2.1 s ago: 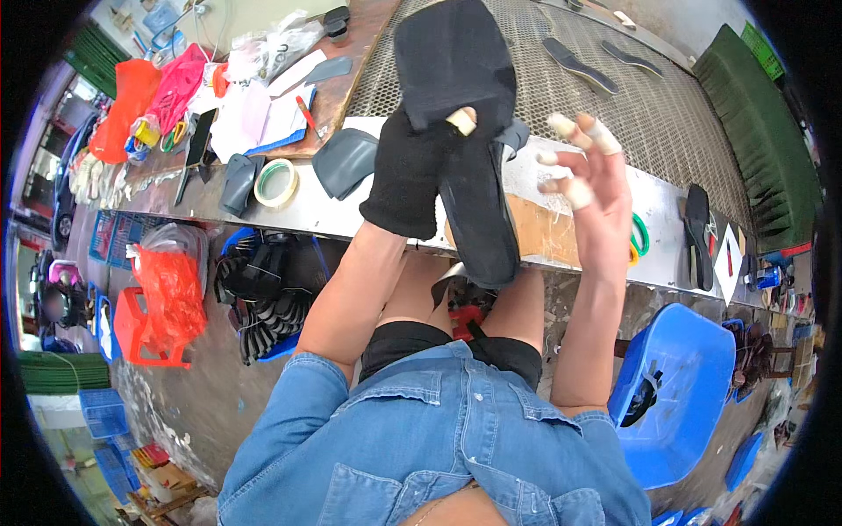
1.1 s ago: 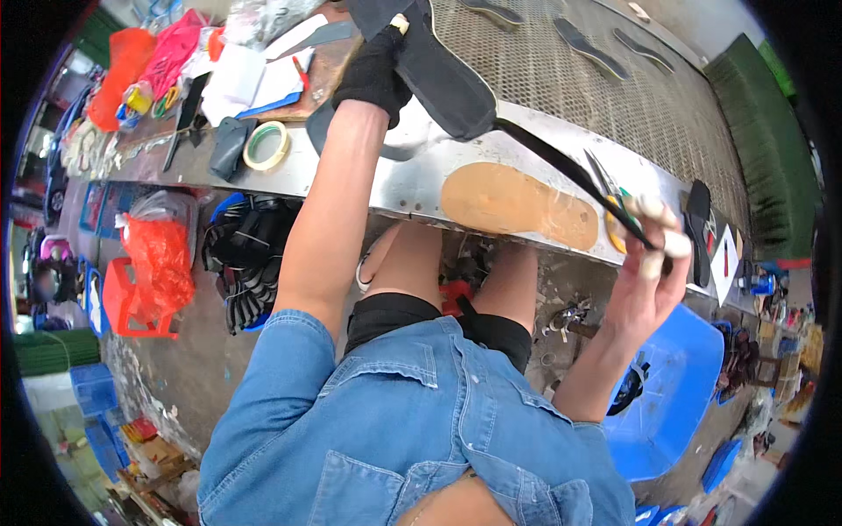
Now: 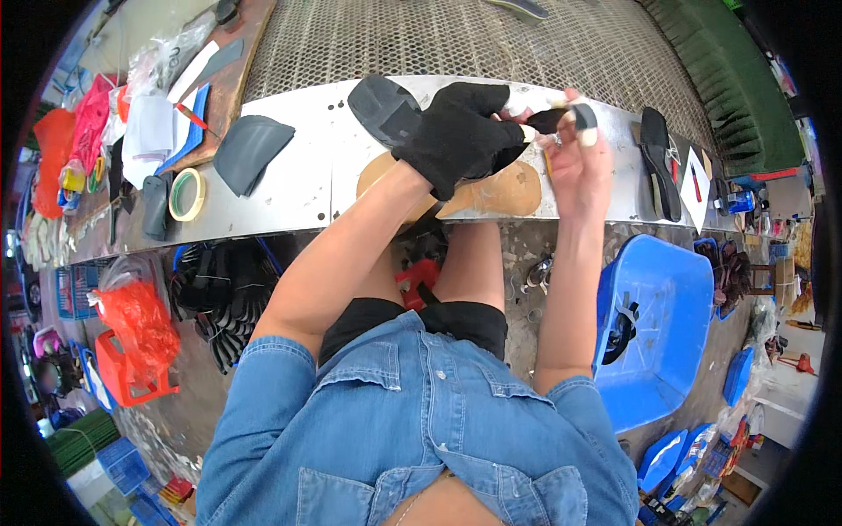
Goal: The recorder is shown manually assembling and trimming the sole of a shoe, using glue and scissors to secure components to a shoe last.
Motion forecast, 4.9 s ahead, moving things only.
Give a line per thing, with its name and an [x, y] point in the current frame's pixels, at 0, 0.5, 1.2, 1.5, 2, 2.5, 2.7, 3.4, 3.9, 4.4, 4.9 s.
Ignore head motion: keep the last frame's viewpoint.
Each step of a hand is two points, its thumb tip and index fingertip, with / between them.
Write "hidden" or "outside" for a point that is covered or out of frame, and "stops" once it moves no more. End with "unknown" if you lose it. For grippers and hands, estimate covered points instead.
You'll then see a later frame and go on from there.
black shoe insole: [424, 131] [419, 122] [426, 138] [438, 148] [366, 132] [343, 148] stops
dark leather edging strip: [542, 121] [535, 122] [518, 174] [538, 161] [644, 234] [501, 197] [467, 191] [431, 211] [436, 226] [413, 211] [372, 233]
left hand: [517, 135]/[511, 125] [503, 132]/[496, 117] [456, 187]/[498, 125] [454, 175]/[469, 137] [412, 134]/[428, 94] [512, 144]/[512, 130] [485, 135]/[485, 127] [438, 185]/[442, 174] [417, 176]/[424, 164] [402, 185]/[400, 180] [350, 210]/[367, 223]
right hand: [580, 122]/[577, 98] [527, 127]/[529, 117] [553, 173]/[552, 155] [613, 189]/[611, 178] [677, 209]/[673, 176] [497, 175]/[472, 165] [506, 173]/[499, 148] [460, 197]/[461, 183] [442, 210]/[437, 200] [426, 203]/[429, 178] [405, 149]/[413, 113]

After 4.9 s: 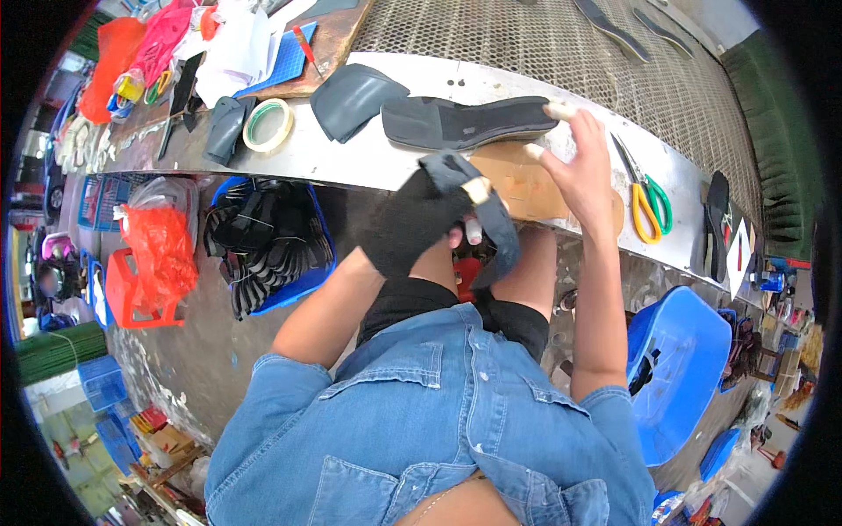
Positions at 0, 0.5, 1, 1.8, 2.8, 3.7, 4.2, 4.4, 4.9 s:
black shoe insole: [470, 124] [621, 92] [721, 225] [646, 327] [573, 332] [612, 287] [604, 267] [610, 265] [596, 264]
dark leather edging strip: [493, 217] [444, 102] [580, 116] [538, 122] [554, 126] [530, 103] [561, 126] [559, 100] [559, 144]
left hand: [481, 189]/[487, 206] [403, 93]/[450, 100] [548, 100]/[574, 101] [527, 121]/[547, 120] [533, 137]/[575, 144] [567, 127]/[559, 110] [599, 153]/[595, 134] [577, 131]/[584, 119] [578, 192]/[600, 158]
right hand: [530, 148]/[544, 117] [623, 138]/[591, 114] [676, 240]/[676, 185] [604, 225]/[625, 191] [572, 227]/[593, 189] [630, 177]/[623, 155] [611, 186]/[619, 156] [612, 186]/[623, 146] [626, 162]/[620, 176]

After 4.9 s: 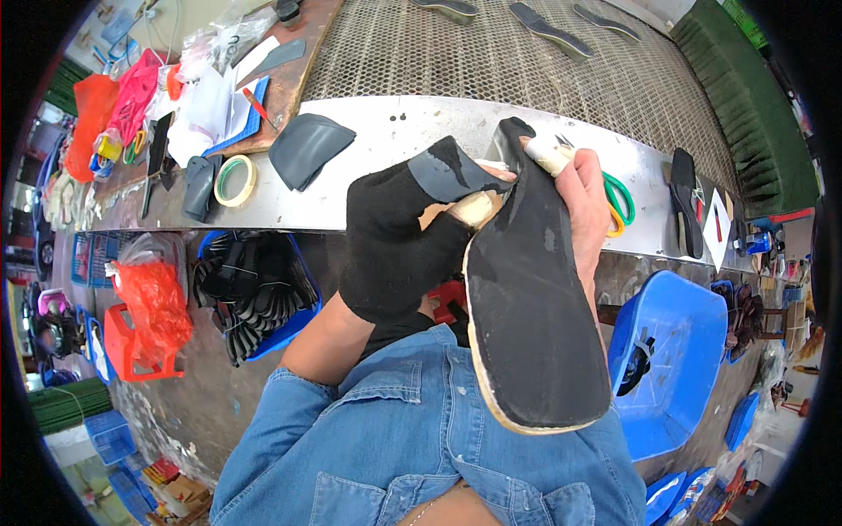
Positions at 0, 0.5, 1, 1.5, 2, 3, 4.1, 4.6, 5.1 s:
black shoe insole: [530, 270] [556, 244] [583, 179] [563, 171] [568, 193] [555, 170] [527, 170] [519, 175] [511, 141]
dark leather edging strip: [454, 168] [473, 171] [477, 145] [465, 145] [477, 147] [486, 193] [482, 237] [482, 230] [463, 191]
left hand: [481, 208]/[496, 172] [463, 217]/[482, 180] [459, 178]/[462, 156] [454, 181]/[438, 164] [465, 169]/[450, 166] [482, 174]/[493, 154] [520, 177]/[515, 164] [516, 150]/[518, 150] [481, 162]/[454, 156]
right hand: [549, 164]/[548, 179] [547, 161]/[549, 182] [488, 213]/[500, 179] [512, 203]/[516, 169] [504, 205]/[509, 179] [491, 249]/[483, 191] [522, 273]/[478, 196] [530, 285]/[473, 217] [498, 243]/[482, 182]

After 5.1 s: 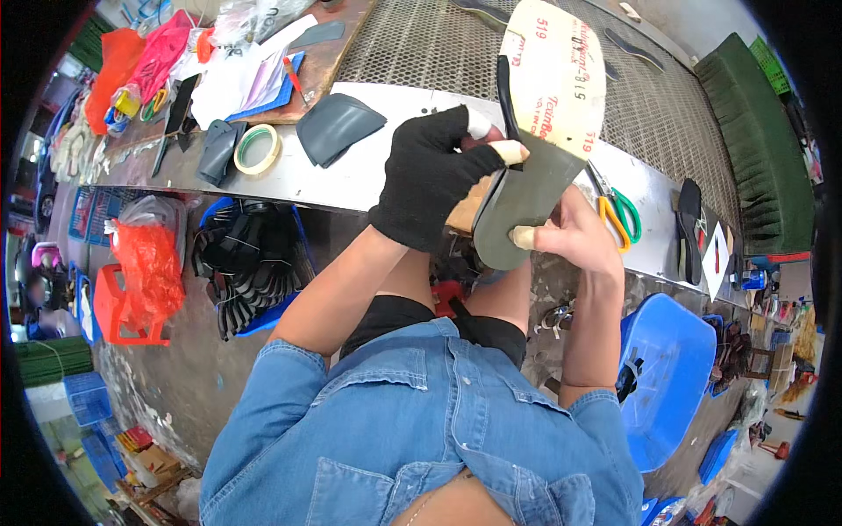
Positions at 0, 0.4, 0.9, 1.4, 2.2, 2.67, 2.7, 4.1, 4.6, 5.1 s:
black shoe insole: [542, 145] [491, 112] [452, 135] [481, 136] [470, 153] [504, 178] [505, 176] [465, 136] [468, 148] [487, 155]
dark leather edging strip: [492, 184] [516, 118] [532, 157] [527, 254] [527, 241] [506, 266] [509, 264] [494, 204] [497, 217] [502, 228]
left hand: [514, 159]/[488, 150] [520, 168]/[500, 118] [474, 213]/[478, 146] [488, 233]/[493, 155] [459, 194]/[481, 156] [455, 152]/[510, 168] [455, 153]/[508, 167] [424, 129]/[474, 125] [435, 139]/[482, 140] [459, 161]/[475, 156]
right hand: [520, 237]/[508, 180] [547, 184]/[561, 154] [550, 179]/[561, 153] [532, 160]/[536, 146] [559, 159]/[557, 156] [533, 173]/[526, 174] [531, 169]/[525, 172] [508, 214]/[517, 199] [511, 206]/[512, 195] [510, 191]/[513, 196]

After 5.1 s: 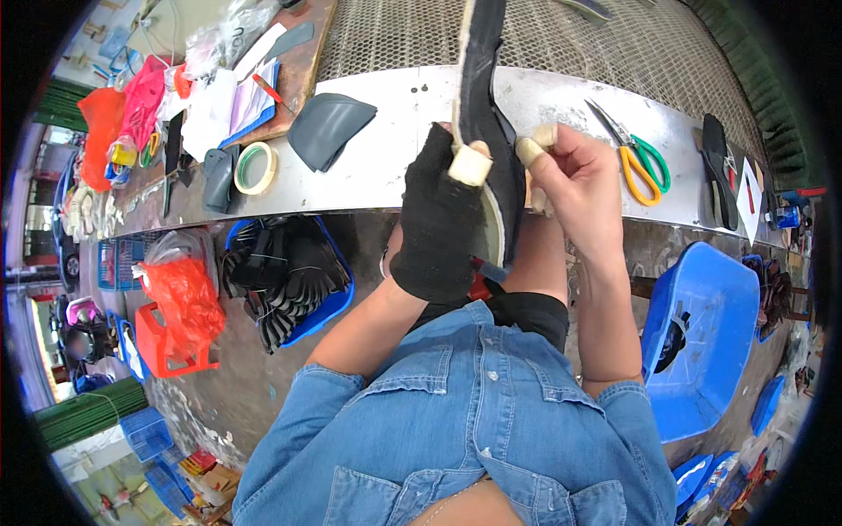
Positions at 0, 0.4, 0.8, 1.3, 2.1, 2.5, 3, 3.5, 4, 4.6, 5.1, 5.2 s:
black shoe insole: [484, 125] [461, 124] [472, 108] [450, 120] [483, 134] [487, 145] [443, 118] [513, 168] [479, 209] [496, 235] [499, 213] [499, 203]
dark leather edging strip: [517, 204] [516, 197] [505, 194] [508, 227] [496, 303] [483, 314] [494, 256] [592, 214] [550, 194] [584, 109] [569, 95] [569, 96]
left hand: [450, 138]/[470, 128] [442, 138]/[470, 129] [466, 152]/[478, 122] [412, 138]/[479, 119] [417, 137]/[496, 133] [413, 148]/[506, 157] [399, 124]/[461, 98] [494, 210]/[519, 130] [524, 216]/[499, 159] [515, 174]/[529, 190] [511, 139]/[518, 151] [510, 132]/[516, 146]
right hand: [519, 160]/[524, 164] [516, 163]/[522, 157] [522, 170]/[534, 154] [507, 182]/[507, 152] [520, 110]/[522, 99] [540, 95]/[541, 93] [508, 199]/[506, 132] [569, 194]/[531, 136] [542, 186]/[567, 111] [607, 102]/[589, 104] [623, 119]/[618, 114] [625, 129]/[620, 124]

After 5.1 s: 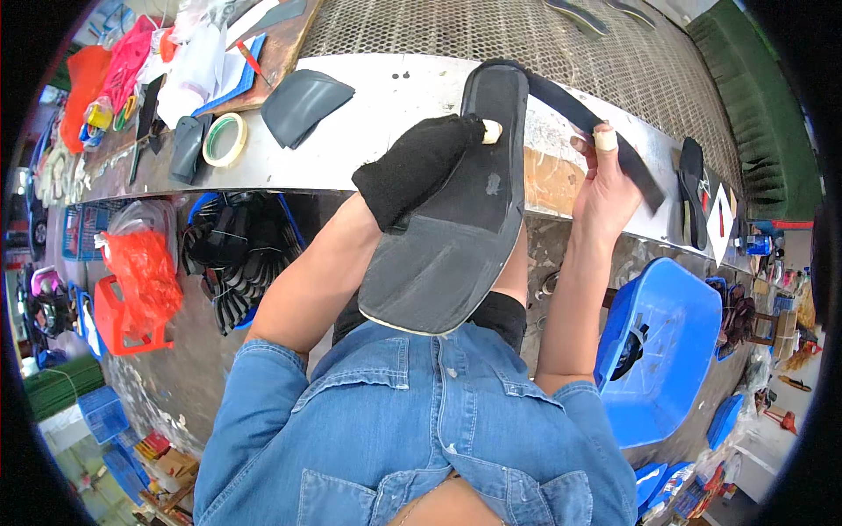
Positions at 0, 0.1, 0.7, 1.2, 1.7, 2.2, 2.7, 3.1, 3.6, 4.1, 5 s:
black shoe insole: [467, 204] [468, 194] [503, 179] [458, 150] [374, 134] [414, 141] [448, 186] [507, 116] [498, 114] [491, 111] [481, 157]
dark leather edging strip: [553, 96] [552, 97] [559, 138] [536, 128] [520, 108] [515, 113] [505, 160] [543, 104] [534, 131] [529, 123] [517, 153]
yellow and green handled scissors: [620, 170] [620, 170] [620, 170] [620, 170] [620, 170] [620, 170] [620, 170] [620, 170] [620, 170] [605, 159] [566, 204]
left hand: [488, 131]/[494, 145] [488, 124]/[491, 139] [509, 88]/[522, 107] [437, 52]/[487, 66] [402, 86]/[435, 94] [409, 67]/[455, 72] [469, 117]/[502, 126] [510, 123]/[477, 56] [524, 147]/[469, 52] [516, 149]/[492, 47] [505, 170]/[502, 92]
right hand: [604, 126]/[600, 121] [605, 136]/[600, 131] [568, 155]/[560, 126] [539, 166]/[547, 147] [521, 155]/[532, 133] [537, 144]/[529, 122] [520, 179]/[517, 122] [511, 133]/[522, 100] [555, 149]/[567, 129] [623, 177]/[631, 160] [546, 233]/[586, 200]

